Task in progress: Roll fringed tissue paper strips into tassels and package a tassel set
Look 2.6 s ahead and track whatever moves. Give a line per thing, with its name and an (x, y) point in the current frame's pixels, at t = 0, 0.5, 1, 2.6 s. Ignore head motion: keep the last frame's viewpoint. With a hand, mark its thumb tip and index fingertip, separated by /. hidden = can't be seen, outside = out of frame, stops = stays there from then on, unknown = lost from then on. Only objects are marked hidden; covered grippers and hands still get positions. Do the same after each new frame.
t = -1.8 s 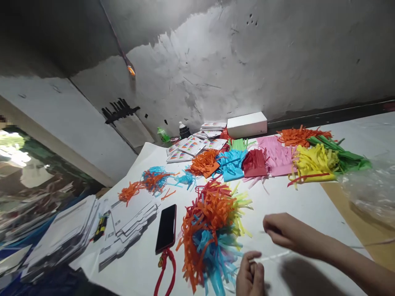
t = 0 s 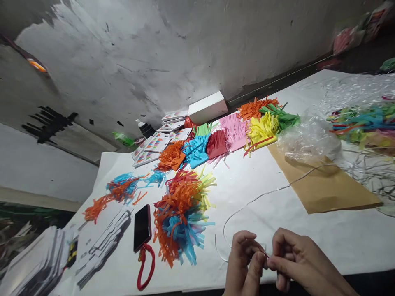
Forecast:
left hand: (259, 254)/(254, 239) (258, 261)/(256, 242) (262, 262)/(259, 243) (262, 266)/(260, 256)
right hand: (261, 261)/(276, 260) (262, 265)/(275, 264) (264, 267)/(275, 262) (271, 263)/(273, 269)

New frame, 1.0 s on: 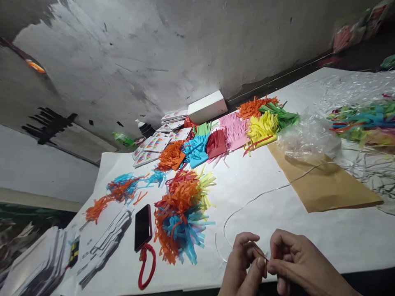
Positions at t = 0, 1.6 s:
left hand: (261, 261)/(259, 241) (262, 265)/(260, 254)
right hand: (263, 266)/(275, 261) (271, 261)/(272, 267)

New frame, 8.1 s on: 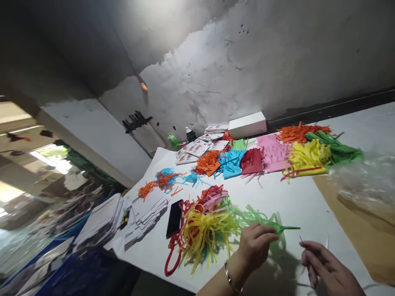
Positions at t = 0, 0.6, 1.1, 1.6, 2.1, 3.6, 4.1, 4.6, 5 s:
white string: (304, 270) (381, 279) (380, 281) (375, 279) (371, 277) hidden hidden outside outside
metal needle: (301, 240) (299, 254) (299, 266) (301, 270) (301, 266) hidden hidden (299, 260) (296, 258)
light green paper tassel: (262, 222) (281, 264) outside outside outside (281, 273) (281, 273) (292, 292) outside
pink paper tassel: (214, 200) (214, 200) (214, 200) (214, 200) (214, 200) (218, 195) (238, 211) (272, 252) (281, 261)
left hand: (270, 234)/(278, 239) (286, 262)/(292, 260) (287, 260)/(285, 261) (297, 269)/(290, 265) (293, 267)/(287, 265) (222, 189)/(222, 194) (254, 213)/(258, 209) (276, 240)/(275, 235) (288, 255)/(284, 248)
right hand: (306, 248)/(297, 242) (307, 258)/(295, 247) (306, 275)/(299, 288) (310, 283)/outside (307, 281)/(305, 295) unknown

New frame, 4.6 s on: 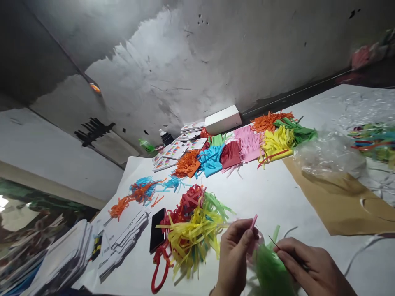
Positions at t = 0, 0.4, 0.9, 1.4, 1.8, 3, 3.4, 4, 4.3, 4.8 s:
white string: (358, 252) (358, 247) (356, 245) (355, 244) (356, 246) hidden hidden outside outside (369, 218)
metal needle: (272, 241) (270, 239) (271, 239) (270, 235) (277, 249) hidden hidden hidden hidden hidden
light green paper tassel: (272, 270) (277, 280) (275, 278) (278, 274) (277, 277) hidden hidden outside hidden outside
pink paper tassel: (253, 238) (262, 241) (261, 240) (248, 233) (251, 233) hidden hidden outside outside (383, 219)
left hand: (251, 229)/(252, 223) (263, 239)/(260, 233) (263, 239)/(260, 233) (269, 248)/(274, 241) (270, 252)/(276, 248) (210, 222)/(213, 214) (202, 224)/(203, 216) (228, 217)/(227, 209) (370, 230)/(379, 217) (366, 219)/(364, 229)
right hand: (276, 252)/(273, 265) (273, 248)/(268, 255) (272, 247)/(272, 263) (273, 247)/(278, 264) (273, 250)/(280, 263) unknown

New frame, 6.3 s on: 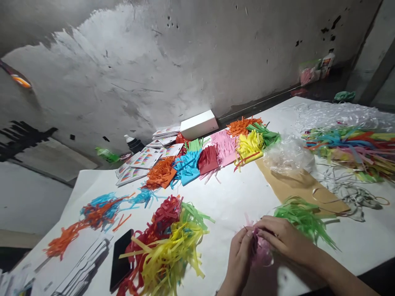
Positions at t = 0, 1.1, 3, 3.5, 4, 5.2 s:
white string: (267, 257) (266, 221) hidden hidden hidden (292, 208)
pink paper tassel: (260, 245) (256, 244) hidden hidden hidden (251, 286)
yellow paper tassel: (172, 253) (172, 253) (163, 254) (173, 221) (237, 259) (251, 252)
left hand: (252, 228)/(259, 239) (233, 225)/(242, 227) (176, 228)/(181, 225) (154, 215)/(160, 210) (236, 245)/(238, 248) (251, 242)/(246, 246)

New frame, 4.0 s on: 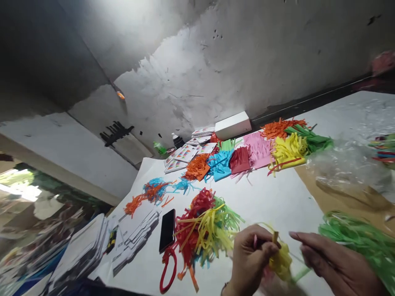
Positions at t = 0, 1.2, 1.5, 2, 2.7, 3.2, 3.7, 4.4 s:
white string: hidden (349, 227) (351, 228) (350, 228) (315, 239) (330, 232) stops
pink paper tassel: hidden (288, 292) (288, 292) (288, 292) (288, 292) (293, 284) (294, 287) (292, 289)
yellow paper tassel: (279, 255) (290, 259) (291, 259) (274, 242) (274, 244) (273, 241) stops
left hand: (276, 244)/(276, 247) (290, 249)/(283, 251) (290, 250)/(285, 254) (294, 255)/(297, 259) (298, 264)/(302, 265) (282, 238)/(293, 245) (287, 244)/(304, 250) (295, 254)/(293, 258)

